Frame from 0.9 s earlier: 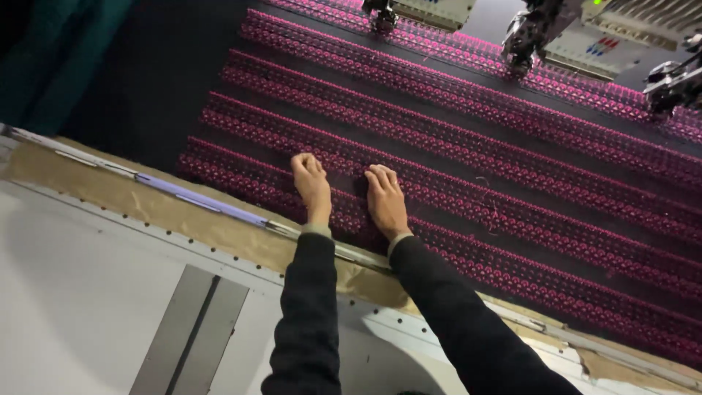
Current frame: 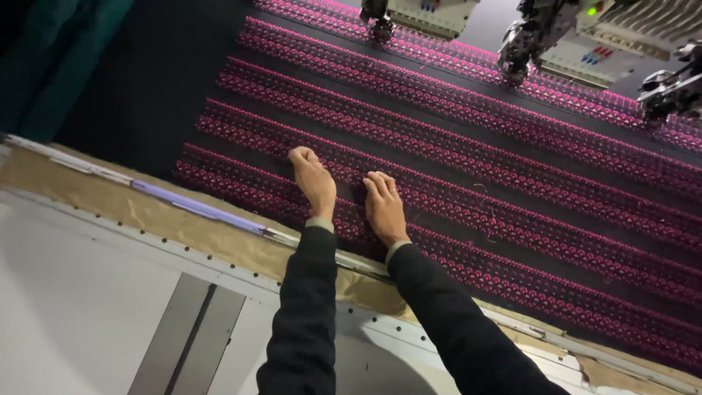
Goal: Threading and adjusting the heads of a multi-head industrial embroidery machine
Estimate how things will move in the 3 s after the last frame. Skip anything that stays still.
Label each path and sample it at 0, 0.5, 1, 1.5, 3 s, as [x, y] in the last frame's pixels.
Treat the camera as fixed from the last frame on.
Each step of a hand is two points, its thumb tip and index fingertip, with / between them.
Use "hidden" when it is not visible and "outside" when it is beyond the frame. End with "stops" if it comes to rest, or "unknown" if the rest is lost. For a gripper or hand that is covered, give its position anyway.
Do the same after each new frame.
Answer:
loose pink thread: [488, 212] [488, 212] [488, 212] [488, 212] [514, 222]
left hand: [308, 153]/[308, 152] [321, 162]/[322, 165] [322, 162]/[311, 146] [313, 149]/[313, 153] [435, 200]/[439, 196]
right hand: [370, 191]/[363, 179] [371, 191]/[364, 179] [371, 189]/[363, 179] [370, 189]/[364, 177] [514, 222]/[505, 220]

